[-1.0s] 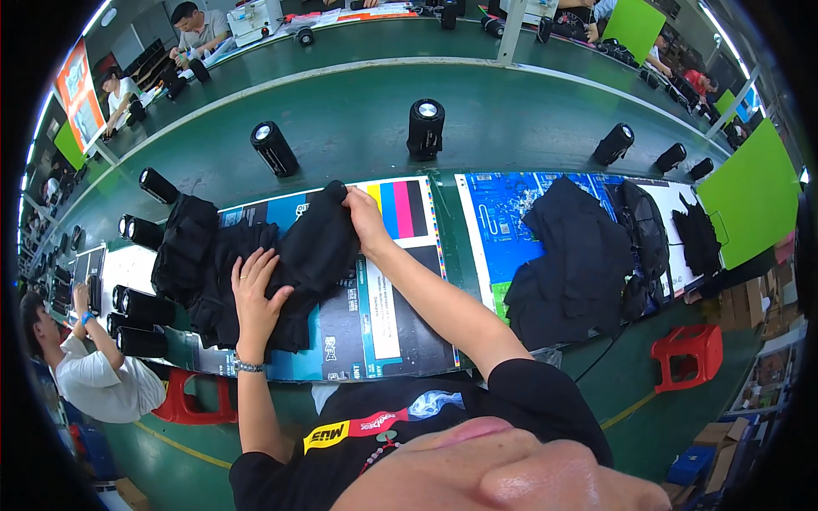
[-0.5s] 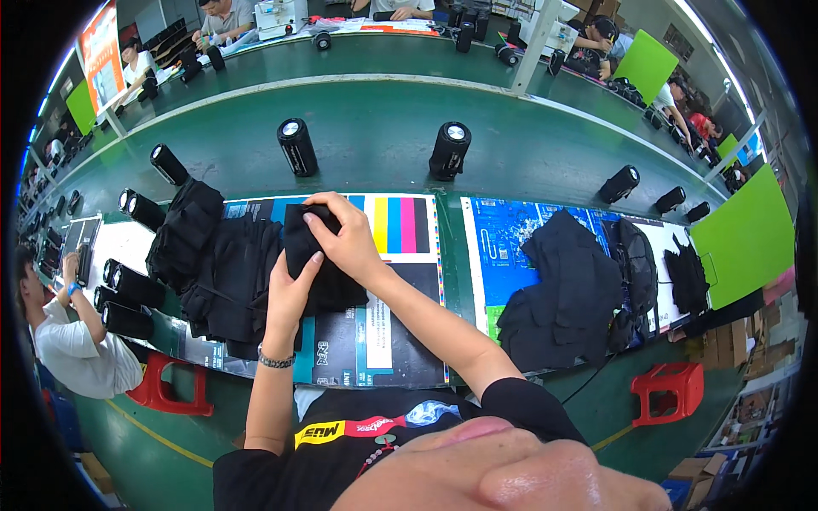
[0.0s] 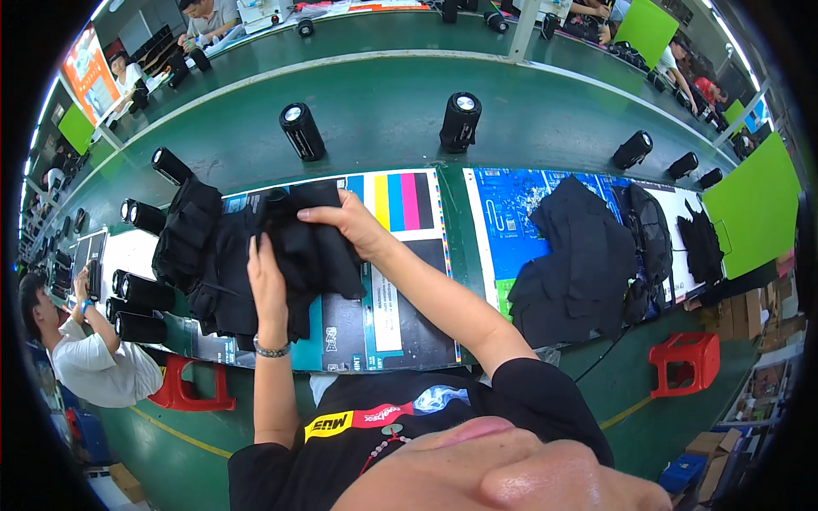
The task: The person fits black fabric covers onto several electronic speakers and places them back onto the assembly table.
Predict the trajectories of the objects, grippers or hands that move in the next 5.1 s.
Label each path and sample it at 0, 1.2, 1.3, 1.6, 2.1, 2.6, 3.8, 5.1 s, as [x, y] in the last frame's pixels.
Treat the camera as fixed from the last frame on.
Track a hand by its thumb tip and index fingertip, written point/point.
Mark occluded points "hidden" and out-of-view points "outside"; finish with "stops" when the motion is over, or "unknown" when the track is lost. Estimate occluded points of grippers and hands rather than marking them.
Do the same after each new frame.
black fabric cover: [313, 236] [320, 259] [320, 258] [328, 273] [384, 219] [370, 132] [419, 169] [413, 169]
stack of black fabric covers: [304, 262] [309, 283] [309, 285] [294, 300] [308, 269] [320, 255] stops
black cylindrical speaker: [303, 132] [303, 132] [303, 132] [303, 132] [303, 132] hidden [396, 135] [397, 124]
left hand: [261, 237]/[265, 226] [256, 246]/[274, 236] [263, 247]/[280, 239] [271, 264]/[289, 257] [310, 185]/[324, 192] [341, 100]/[344, 98] [391, 121]/[392, 120] [371, 93]/[374, 87]
right hand: [302, 216]/[297, 199] [293, 259]/[289, 240] [297, 265]/[291, 245] [311, 279]/[308, 250] [354, 193]/[364, 194] [375, 95]/[383, 98] [417, 130]/[422, 138] [386, 138]/[406, 108]

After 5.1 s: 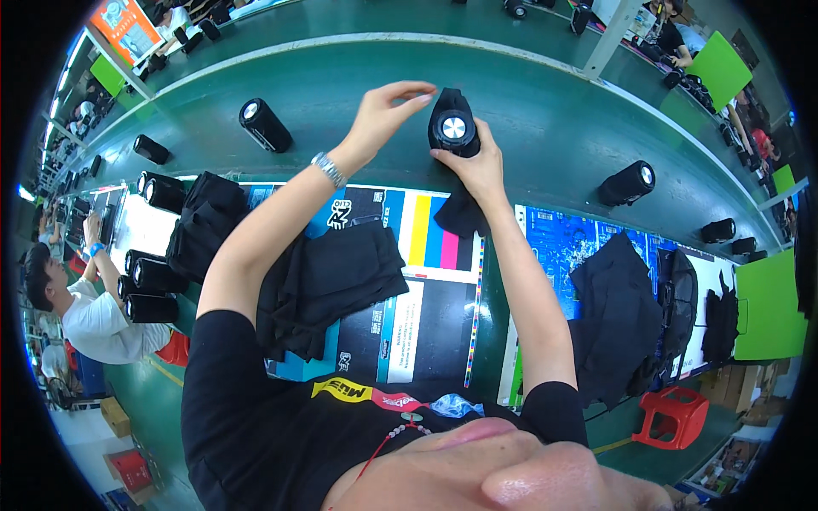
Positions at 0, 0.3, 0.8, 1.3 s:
black fabric cover: [463, 192] [468, 187] [484, 168] [504, 139]
black cylindrical speaker: [452, 133] [459, 136] [470, 139] [489, 146]
left hand: [429, 98]/[433, 89] [468, 102]/[460, 105] [481, 107]/[475, 103] [472, 71]/[486, 84]
right hand: [439, 152]/[467, 119] [447, 136]/[474, 125] [468, 131]/[488, 126] [517, 98]/[513, 105]

